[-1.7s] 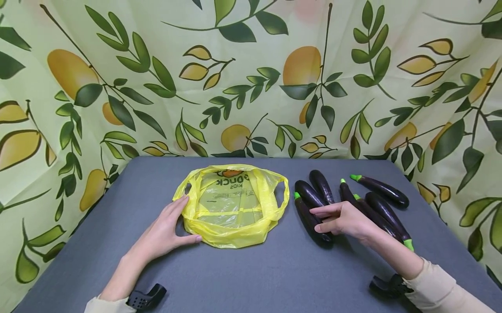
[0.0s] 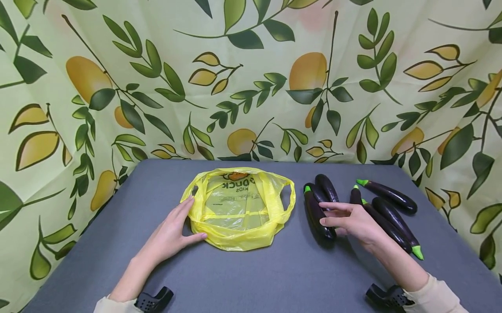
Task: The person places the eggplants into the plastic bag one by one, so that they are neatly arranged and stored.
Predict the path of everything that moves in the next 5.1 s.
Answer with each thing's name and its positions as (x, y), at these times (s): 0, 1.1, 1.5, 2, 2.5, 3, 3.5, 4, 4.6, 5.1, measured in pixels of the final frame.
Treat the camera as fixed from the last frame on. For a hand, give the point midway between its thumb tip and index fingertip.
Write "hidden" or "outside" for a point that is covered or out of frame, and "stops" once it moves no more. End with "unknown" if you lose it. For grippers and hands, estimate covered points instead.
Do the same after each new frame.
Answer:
dark purple eggplant: (318, 217) (309, 209) (287, 205) (244, 202) (221, 205) (212, 208) (208, 207) stops
right hand: (324, 214) (315, 210) (292, 205) (245, 199) (221, 204) (211, 208) (207, 212) (206, 213) (206, 215) (208, 217)

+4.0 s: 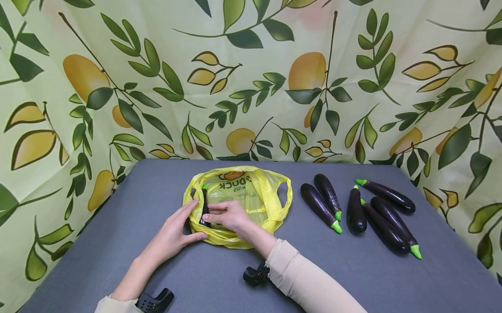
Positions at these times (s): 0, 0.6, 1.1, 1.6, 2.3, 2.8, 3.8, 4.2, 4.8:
right hand: (205, 214) (205, 216) (207, 217) (210, 217) (265, 189) (316, 188) (329, 194) (328, 194) (333, 194)

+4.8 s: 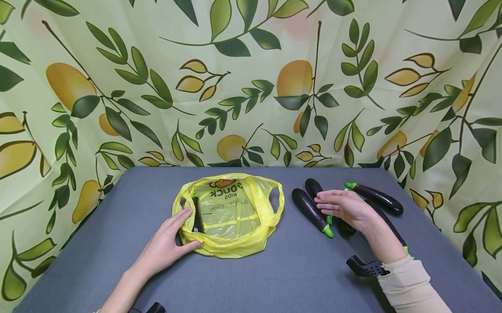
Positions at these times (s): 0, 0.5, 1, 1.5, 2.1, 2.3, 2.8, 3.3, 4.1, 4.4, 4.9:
dark purple eggplant: (310, 210) (310, 210) (310, 210) (308, 212) (307, 212) (303, 212) (302, 213) (304, 208) (265, 202) (241, 202) (230, 205)
right hand: (323, 198) (324, 200) (322, 201) (318, 202) (313, 209) (307, 212) (307, 210) (312, 205) (274, 201) (248, 201) (235, 201)

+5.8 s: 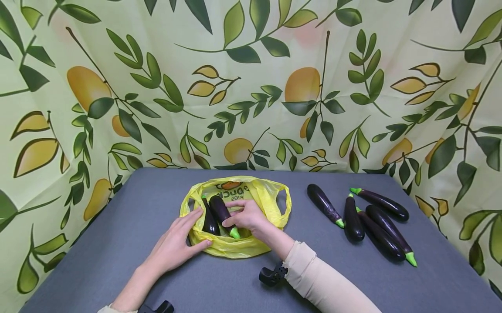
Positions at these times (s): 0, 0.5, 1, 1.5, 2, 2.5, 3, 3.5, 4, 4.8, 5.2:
right hand: (224, 217) (224, 217) (222, 213) (220, 216) (225, 216) (261, 195) (293, 194) (328, 197) (352, 200) (365, 200) (366, 205)

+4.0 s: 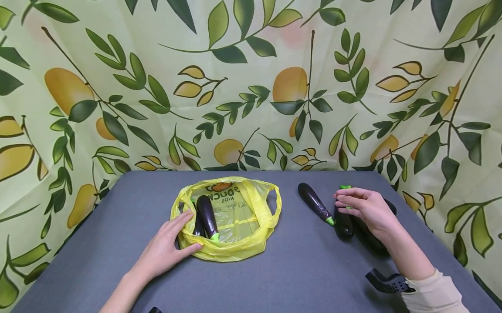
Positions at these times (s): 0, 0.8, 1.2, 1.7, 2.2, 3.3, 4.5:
dark purple eggplant: (344, 218) (344, 218) (344, 218) (344, 218) (343, 216) (336, 217) (328, 219)
right hand: (340, 198) (353, 197) (355, 202) (354, 204) (350, 207) (343, 210) (328, 216)

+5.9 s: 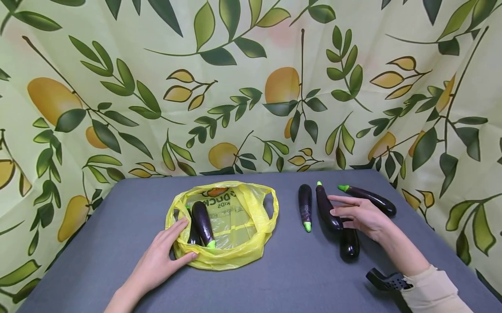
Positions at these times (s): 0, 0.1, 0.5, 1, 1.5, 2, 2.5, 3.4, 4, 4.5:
dark purple eggplant: (328, 209) (327, 209) (327, 208) (328, 207) (326, 207) (296, 213) (257, 210) (221, 221) (218, 225) (218, 225)
right hand: (334, 206) (334, 206) (334, 206) (334, 204) (332, 204) (303, 210) (263, 207) (221, 220) (219, 225) (219, 225)

